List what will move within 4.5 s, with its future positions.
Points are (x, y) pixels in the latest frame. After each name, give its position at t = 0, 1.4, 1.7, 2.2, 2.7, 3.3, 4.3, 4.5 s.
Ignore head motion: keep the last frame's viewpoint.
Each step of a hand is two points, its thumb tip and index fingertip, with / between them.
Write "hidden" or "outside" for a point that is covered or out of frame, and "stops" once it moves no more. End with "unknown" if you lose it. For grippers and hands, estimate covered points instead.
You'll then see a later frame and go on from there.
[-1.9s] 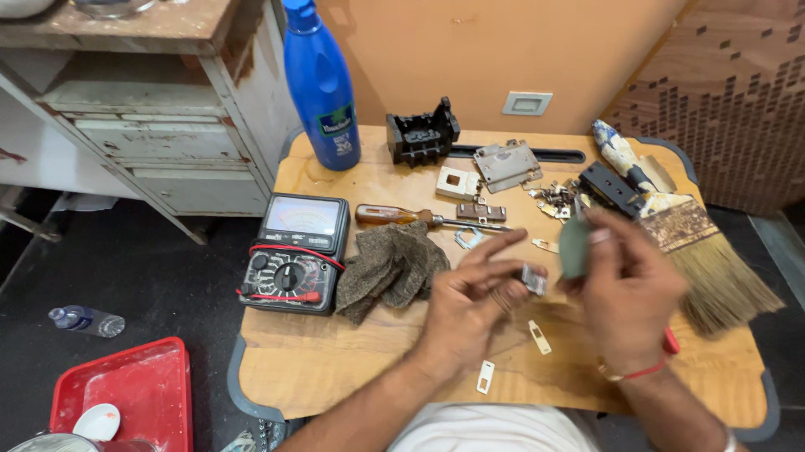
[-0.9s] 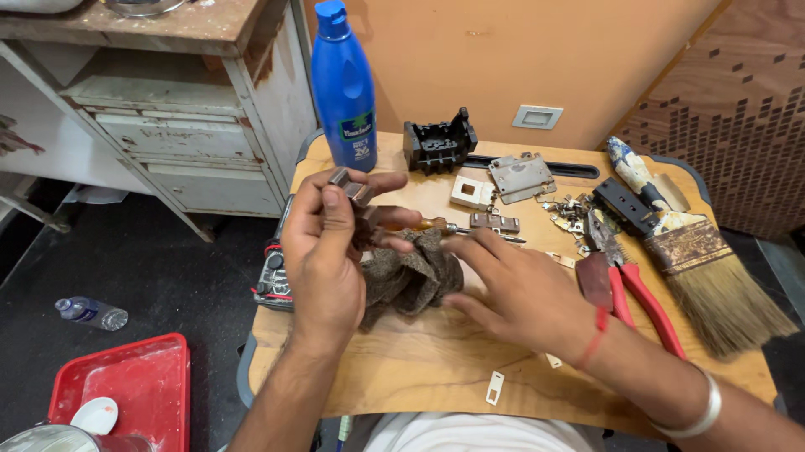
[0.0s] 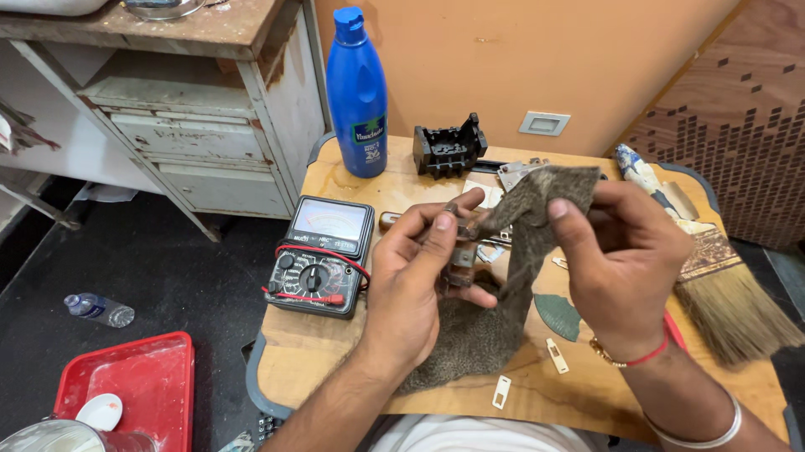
E-shaped metal core: (462, 251) (479, 249) (474, 249) (476, 247) (475, 247) (452, 235) (475, 248) (473, 251)
grey-brown cloth rag: (497, 301) (483, 317) (486, 317) (488, 322) (486, 328) (477, 330) stops
left hand: (443, 217)/(469, 218) (470, 245)/(475, 233) (463, 238)/(470, 232) (469, 246)/(467, 240) (466, 246)/(462, 241) (444, 225)/(441, 219) (460, 249)/(464, 245) (462, 253)/(463, 250)
right hand: (555, 214)/(565, 210) (504, 297)/(489, 286) (511, 308)/(498, 295) (519, 292)/(513, 275) (509, 316)/(496, 303) (516, 349)/(500, 334) (492, 282)/(482, 273) (499, 288)/(482, 278)

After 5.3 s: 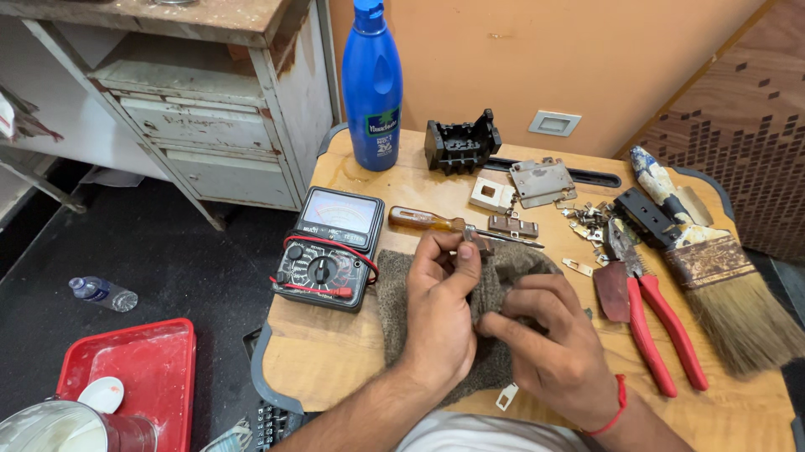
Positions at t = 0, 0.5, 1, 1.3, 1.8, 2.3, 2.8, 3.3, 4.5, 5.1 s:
E-shaped metal core: (477, 241) (403, 218) (470, 237) (482, 249) (484, 256) (462, 235) (486, 263) (491, 258) (445, 234) (489, 253)
grey-brown cloth rag: (484, 314) (471, 340) (480, 324) (482, 327) (491, 325) (482, 290) (488, 327) (492, 333) (488, 327) (483, 338)
left hand: (469, 247)/(469, 246) (383, 200)/(389, 202) (458, 236)/(470, 222) (472, 249)/(484, 223) (473, 255)/(484, 247) (451, 231)/(461, 231) (473, 247)/(486, 239) (479, 252)/(498, 252) (428, 220)/(443, 208) (481, 251)/(495, 232)
right hand: (512, 334)/(485, 317) (591, 347)/(594, 340) (505, 264)/(502, 252) (510, 266)/(506, 263) (516, 303)/(496, 288) (496, 355)/(473, 328) (531, 265)/(533, 255) (521, 298)/(502, 287) (608, 239)/(612, 228) (527, 275)/(522, 284)

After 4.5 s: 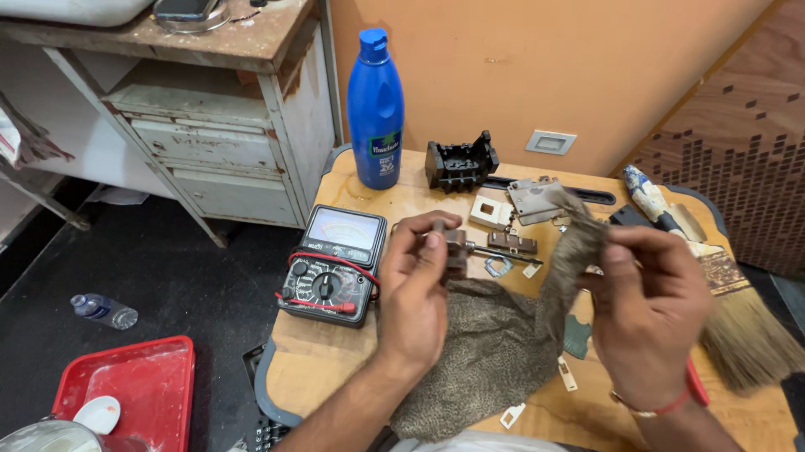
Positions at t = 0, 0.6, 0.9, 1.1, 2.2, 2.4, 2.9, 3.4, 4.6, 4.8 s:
E-shaped metal core: (450, 247) (493, 266) (481, 264) (480, 261) (462, 259) (460, 254) (503, 289) (494, 274) (498, 257) (502, 263)
grey-brown cloth rag: (493, 339) (488, 350) (486, 349) (484, 353) (501, 330) (515, 320) (501, 354) (503, 338) (500, 345) (504, 350)
left hand: (434, 234)/(448, 223) (485, 264)/(498, 246) (470, 248)/(474, 240) (470, 251)/(479, 246) (454, 243)/(458, 229) (454, 242)/(459, 228) (491, 259)/(503, 264) (470, 257)/(485, 254) (494, 265)/(487, 268) (494, 267)/(486, 269)
right hand: (608, 252)/(611, 242) (530, 288)/(525, 296) (508, 282)/(501, 267) (503, 286)/(492, 278) (637, 248)/(623, 237) (658, 215)/(647, 200) (555, 226)/(554, 217) (561, 241)/(551, 233) (525, 310)/(520, 304) (531, 309)/(530, 305)

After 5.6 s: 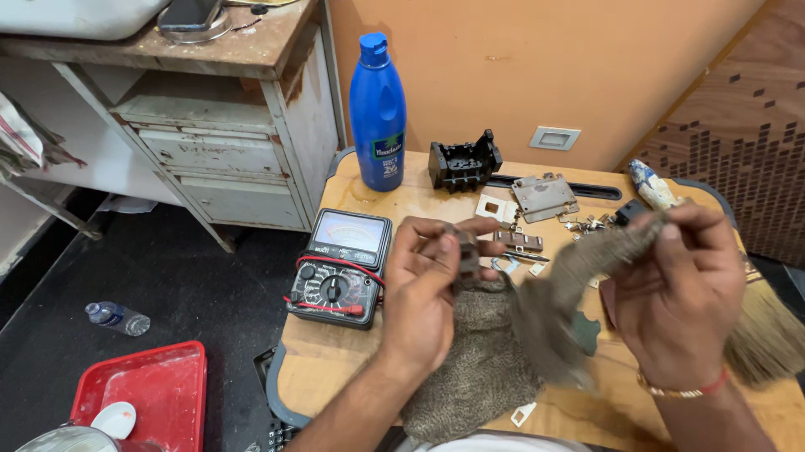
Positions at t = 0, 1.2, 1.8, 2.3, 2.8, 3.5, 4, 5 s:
E-shaped metal core: (463, 254) (487, 267) (477, 258) (444, 238) (462, 261) (477, 265) (472, 255) (434, 232)
grey-brown cloth rag: (503, 336) (499, 344) (497, 315) (493, 273) (507, 263) (489, 288) (486, 298) (479, 308)
left hand: (449, 237)/(452, 233) (476, 266)/(470, 263) (470, 261)/(468, 260) (433, 227)/(429, 232) (441, 234)/(442, 235) (462, 257)/(477, 247) (472, 259)/(464, 250) (426, 226)/(421, 230)
right hand: (666, 229)/(669, 231) (508, 286)/(512, 274) (511, 340)/(561, 349) (565, 370)/(586, 354) (579, 270)/(613, 265) (513, 273)/(550, 234) (499, 282)/(551, 302) (591, 403)/(646, 389)

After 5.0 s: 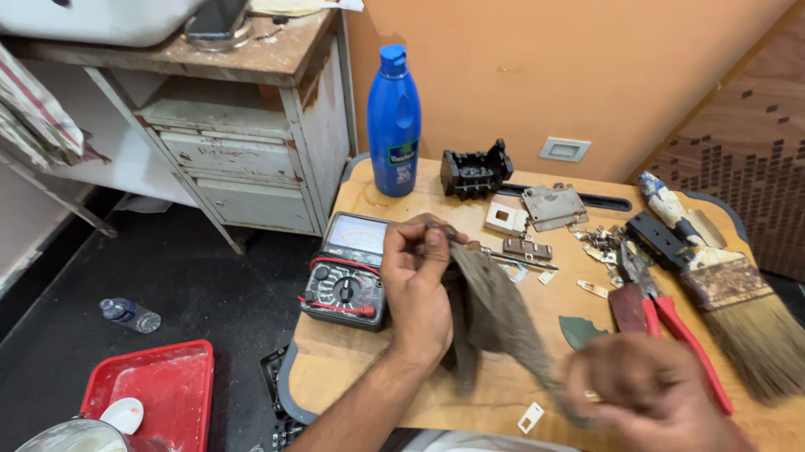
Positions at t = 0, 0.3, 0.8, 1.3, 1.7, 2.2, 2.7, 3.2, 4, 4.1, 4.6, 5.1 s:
E-shaped metal core: (445, 239) (399, 232) (425, 254) (442, 257) (488, 287) (552, 274) (541, 284) (521, 287) (512, 283) (516, 284) (513, 283) (519, 293)
grey-brown cloth rag: (488, 314) (536, 288) (506, 309) (409, 320) stops
green sandpaper piece: (581, 333) (581, 333) (581, 333) (581, 333) (581, 333) (581, 333) (581, 333) (615, 309) (544, 295) (540, 296) (533, 313) (534, 300)
left hand: (438, 232)/(433, 236) (387, 216)/(384, 212) (386, 220)/(421, 229) (412, 225)/(426, 235) (479, 253)/(498, 267) (554, 305)/(536, 268) (548, 296)/(524, 292) (530, 293)/(518, 265) (530, 297)/(523, 278) (527, 296)/(520, 273) (521, 295)/(521, 275) (524, 303)/(520, 276)
right hand: (597, 412)/(652, 400) (735, 301)/(764, 307) (574, 281)/(622, 282) (493, 306)/(492, 271) (516, 287)/(518, 249) (578, 286)/(581, 259) (603, 336)/(610, 294) (618, 318)/(621, 289) (557, 275)/(540, 265) stops

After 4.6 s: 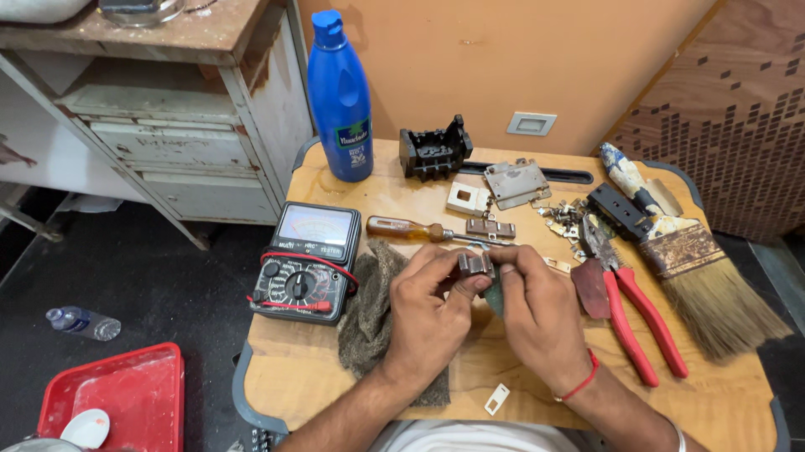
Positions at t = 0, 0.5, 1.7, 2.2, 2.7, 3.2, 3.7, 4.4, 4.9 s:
green sandpaper piece: (494, 294) (495, 281) (498, 310) (502, 293) (566, 258) (541, 276) (527, 301) (490, 329) (492, 320)
right hand: (510, 255)/(495, 249) (512, 258)/(497, 247) (520, 270)/(509, 258) (518, 266)/(505, 256) (576, 235)/(555, 232) (556, 303)/(546, 263) (544, 284)/(532, 288) (523, 306)/(505, 297) (521, 312)/(506, 295)

